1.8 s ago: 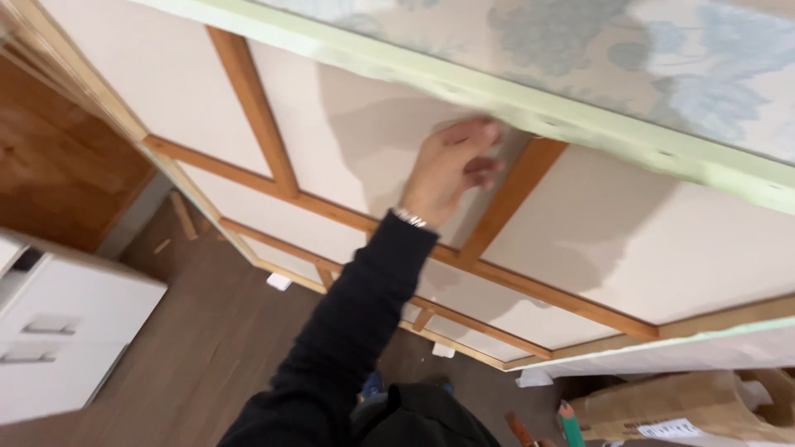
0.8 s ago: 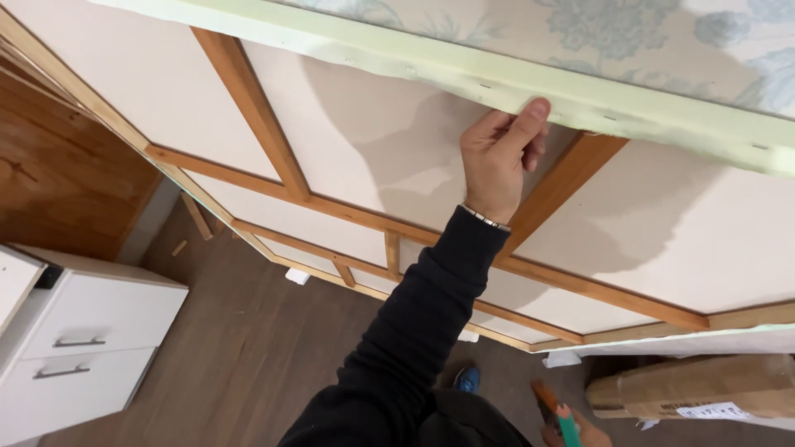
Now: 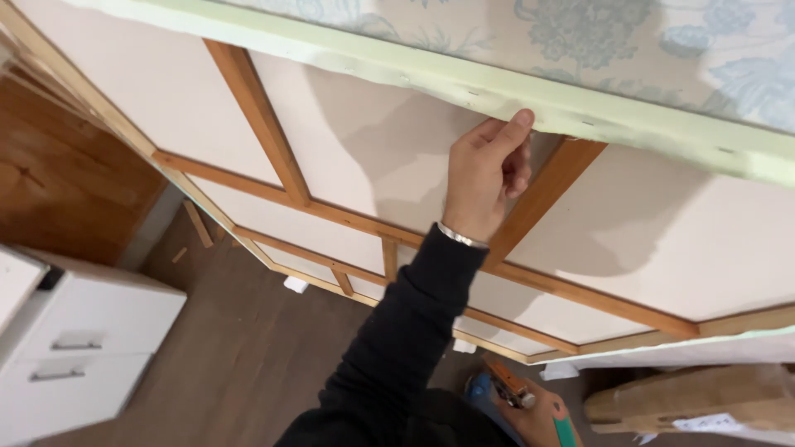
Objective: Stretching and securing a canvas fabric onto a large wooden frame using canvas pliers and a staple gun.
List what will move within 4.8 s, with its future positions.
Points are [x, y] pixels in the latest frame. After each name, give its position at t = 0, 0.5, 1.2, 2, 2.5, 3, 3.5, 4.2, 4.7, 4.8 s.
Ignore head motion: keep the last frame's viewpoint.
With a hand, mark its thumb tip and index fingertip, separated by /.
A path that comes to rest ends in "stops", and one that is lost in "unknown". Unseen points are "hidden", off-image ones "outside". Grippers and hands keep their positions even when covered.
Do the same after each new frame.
orange staple gun: [511, 385] [549, 391] [528, 371] [565, 420] [653, 433] [644, 440] outside outside outside outside
left hand: [518, 110]/[515, 142] [537, 106]/[545, 140] [518, 122]/[528, 153] [773, 192]/[759, 185] outside outside outside outside outside outside
right hand: [497, 397]/[506, 382] [542, 410]/[547, 389] [517, 399]/[522, 386] [557, 442]/[563, 422] outside/[655, 435] outside outside outside outside outside

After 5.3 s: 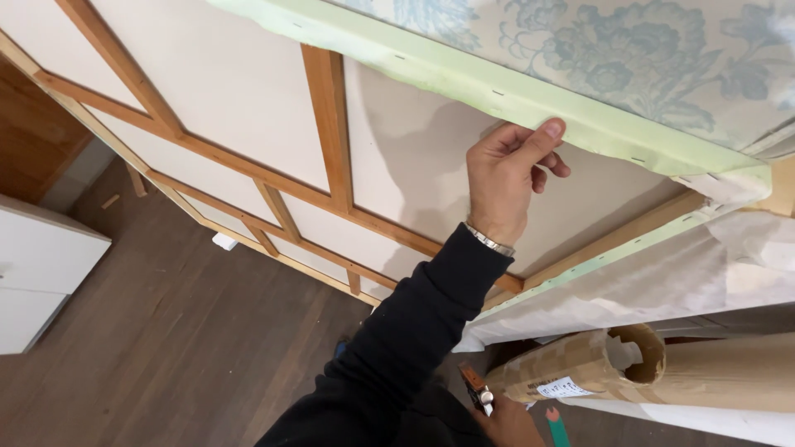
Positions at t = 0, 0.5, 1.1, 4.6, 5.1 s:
orange staple gun: [477, 389] [474, 400] [467, 408] hidden hidden
left hand: [555, 123]/[550, 149] [532, 126]/[530, 149] [541, 129]/[531, 157] [331, 278]/[330, 284] outside
right hand: [474, 410]/[483, 397] [472, 421]/[479, 406] [465, 429]/[474, 410] unknown

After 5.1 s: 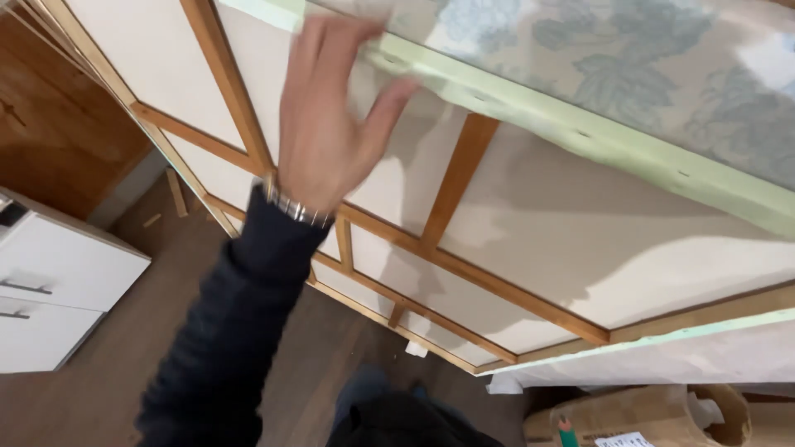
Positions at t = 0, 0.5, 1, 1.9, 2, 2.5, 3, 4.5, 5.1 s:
red-handled canvas pliers: hidden hidden [364, 206] [348, 285] [344, 280] [318, 263] [255, 223] [290, 160] [304, 164]

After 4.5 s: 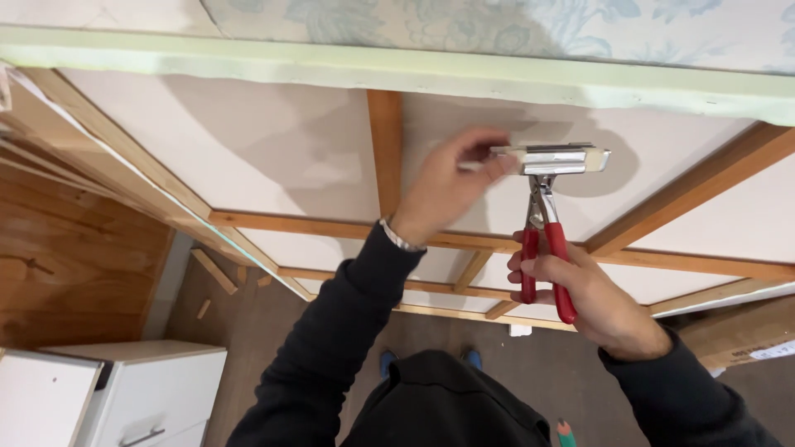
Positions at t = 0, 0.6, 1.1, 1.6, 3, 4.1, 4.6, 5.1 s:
red-handled canvas pliers: [542, 205] [536, 200] [540, 180] [513, 177] [469, 169] [549, 170] [563, 172] [561, 173]
left hand: [505, 152]/[502, 133] [479, 93]/[489, 95] [462, 83]/[474, 99] [435, 66]/[436, 108] [400, 65]/[431, 83] [393, 94]/[414, 111] [393, 101]/[413, 119] [395, 102]/[408, 127]
right hand: [533, 260]/[515, 241] [525, 249]/[509, 235] [524, 230]/[509, 214] [506, 238]/[495, 215] [470, 236]/[469, 226] [552, 217]/[525, 233] [564, 211]/[553, 240] [558, 213]/[549, 237]

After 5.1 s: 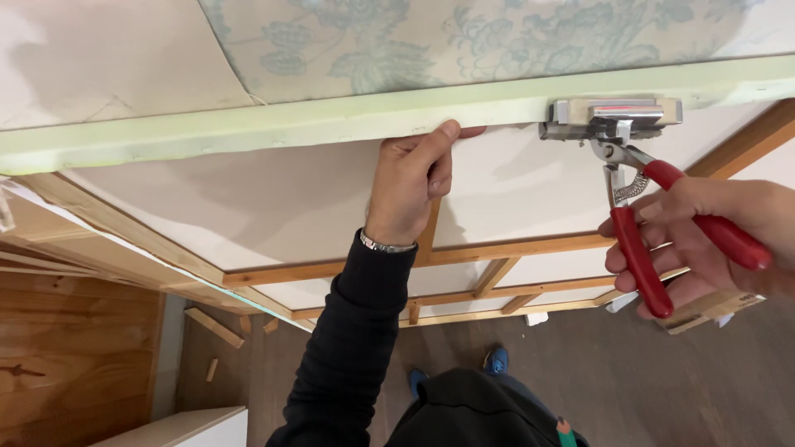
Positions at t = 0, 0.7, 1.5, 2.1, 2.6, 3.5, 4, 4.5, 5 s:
red-handled canvas pliers: [625, 165] [577, 171] [530, 195] [539, 168] [555, 153] [580, 148] [612, 134] [640, 119] [652, 113]
left hand: [451, 124]/[467, 147] [618, 251]/[598, 225] [573, 255]/[544, 214] [571, 235]/[522, 175] [586, 220]/[535, 160] [631, 214]/[571, 175] [659, 211]/[584, 159] [680, 204]/[600, 135] [682, 205]/[593, 129]
right hand: [638, 207]/[619, 231] [575, 212]/[570, 241] [661, 99]/[635, 101] [696, 79]/[673, 77] [724, 58]/[693, 75] [710, 64]/[695, 77] [711, 64]/[693, 74] [717, 58]/[700, 62] [716, 55]/[706, 63]

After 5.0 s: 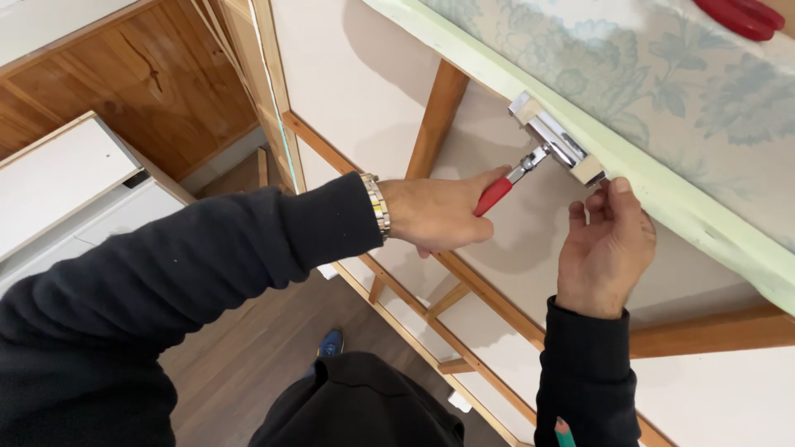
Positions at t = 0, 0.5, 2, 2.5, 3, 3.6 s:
left hand: [484, 229]/[498, 157] [503, 220]/[503, 209] [505, 220]/[493, 218] [505, 221]/[491, 226] [532, 205]/[499, 220] [522, 213]/[495, 221]

